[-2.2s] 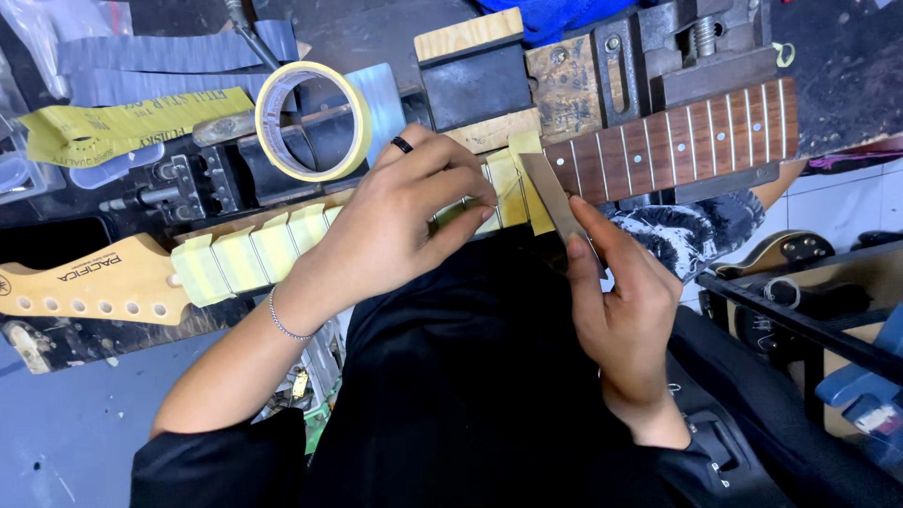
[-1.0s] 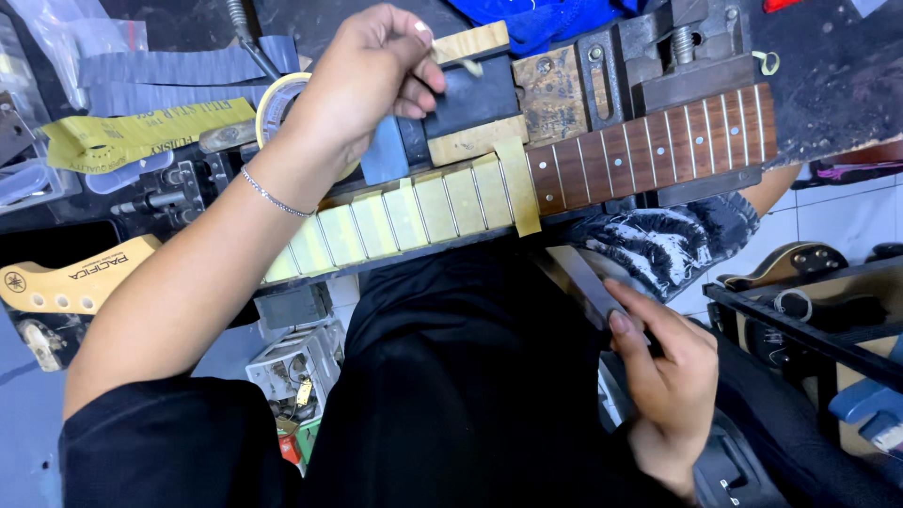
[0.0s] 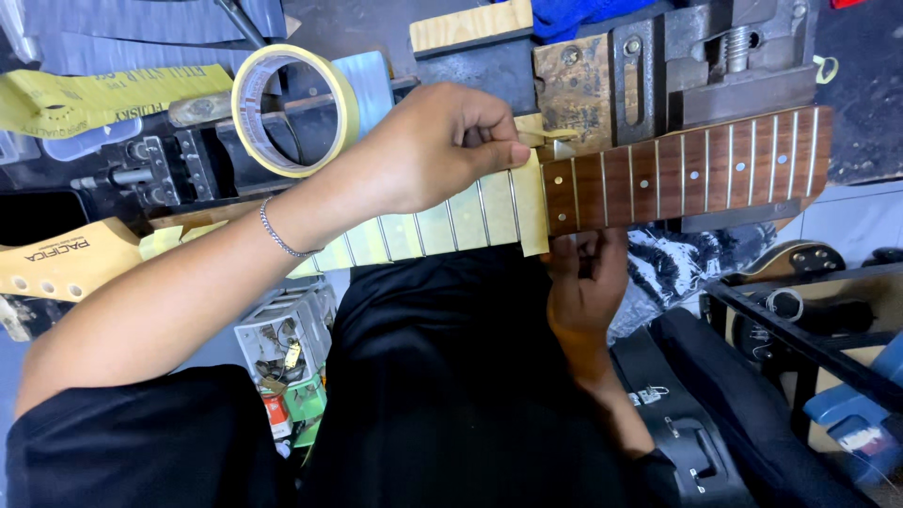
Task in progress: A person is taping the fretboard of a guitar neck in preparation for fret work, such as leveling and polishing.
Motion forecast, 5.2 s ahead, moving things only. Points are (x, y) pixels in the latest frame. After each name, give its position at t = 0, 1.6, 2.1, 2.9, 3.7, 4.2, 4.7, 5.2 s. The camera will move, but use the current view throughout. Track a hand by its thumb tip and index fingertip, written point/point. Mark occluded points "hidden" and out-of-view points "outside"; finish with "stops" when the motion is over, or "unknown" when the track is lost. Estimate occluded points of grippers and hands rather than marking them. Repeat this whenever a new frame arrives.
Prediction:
guitar neck with taped fretboard: (406, 226) (310, 246) (312, 220) (280, 249) (271, 252) (301, 226) (301, 231) (306, 235)
flat steel blade: (563, 150) hidden hidden hidden hidden hidden (561, 239) (561, 239)
small masking tape scrap: (543, 134) hidden (20, 351) (30, 391) hidden hidden hidden hidden
right hand: (566, 239)/(574, 217) (403, 317)/(367, 220) (407, 269)/(398, 206) (271, 319)/(219, 223) (286, 282)/(275, 235) (298, 274)/(290, 231) (292, 277)/(281, 224) (330, 271)/(317, 230)

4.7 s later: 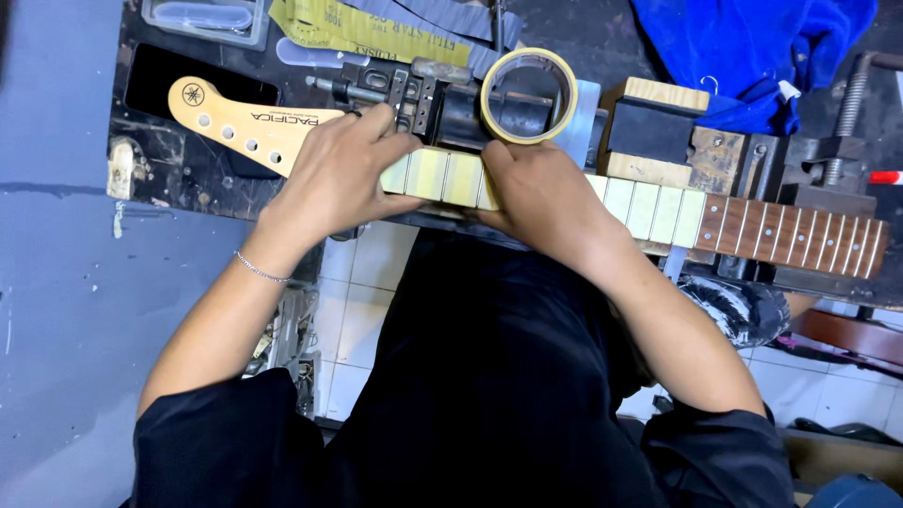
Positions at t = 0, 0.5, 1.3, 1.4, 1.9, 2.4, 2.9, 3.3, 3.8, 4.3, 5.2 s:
guitar neck with taped fretboard: (501, 183) (507, 186) (562, 190) (562, 190) (562, 190) (557, 188) (528, 189) (525, 182) (521, 183) (524, 186) (532, 187)
small masking tape scrap: hidden hidden (567, 145) (566, 194) (673, 237) outside outside outside outside hidden hidden
left hand: (417, 206)/(413, 151) (421, 98)/(447, 99) (563, 158)/(578, 106) (582, 192)/(600, 141) (591, 117)/(609, 81) (593, 246)/(618, 164) (569, 236)/(601, 176) (577, 236)/(607, 176) (583, 234)/(608, 175) (579, 235)/(609, 177) (576, 236)/(610, 178)
right hand: (478, 215)/(498, 169) (516, 220)/(537, 180) (533, 222)/(576, 152) (548, 212)/(584, 165) (663, 246)/(666, 249) outside outside (886, 232)/(898, 216) outside (899, 226)/outside (902, 231)/outside

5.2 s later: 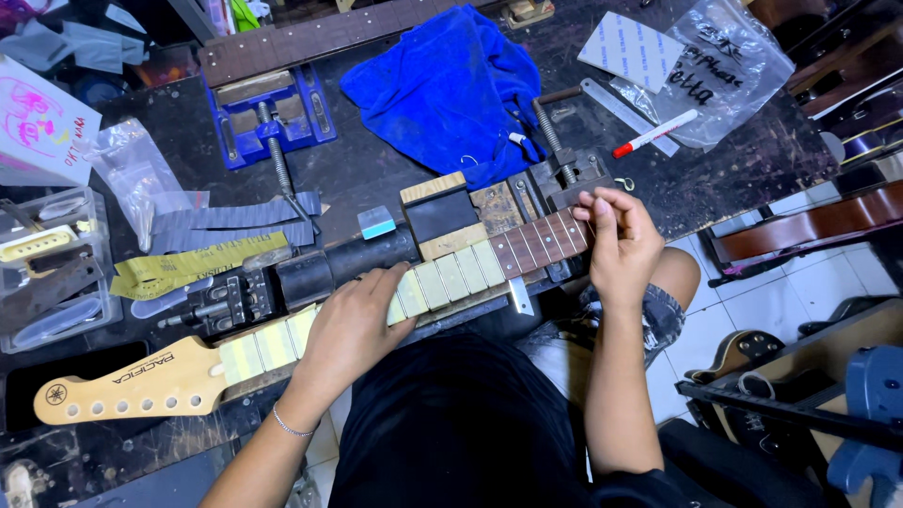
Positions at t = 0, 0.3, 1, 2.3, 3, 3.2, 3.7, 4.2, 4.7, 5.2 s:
right hand: (601, 201)/(596, 190) (595, 206)/(594, 198) (600, 205)/(599, 199) (601, 208)/(591, 201) (600, 208)/(594, 195) (597, 209)/(591, 197) (609, 213)/(596, 197) (578, 215)/(579, 214) (591, 212)/(585, 200) (609, 213)/(607, 182)

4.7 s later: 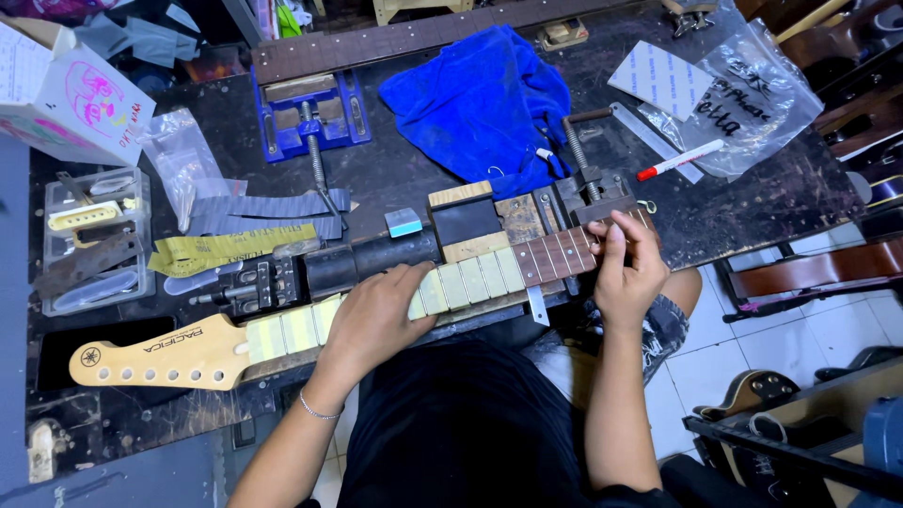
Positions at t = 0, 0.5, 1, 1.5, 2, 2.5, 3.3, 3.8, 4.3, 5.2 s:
right hand: (616, 226)/(610, 215) (633, 229)/(634, 198) (611, 224)/(620, 204) (633, 227)/(631, 201) (624, 226)/(617, 206) (621, 227)/(612, 210) stops

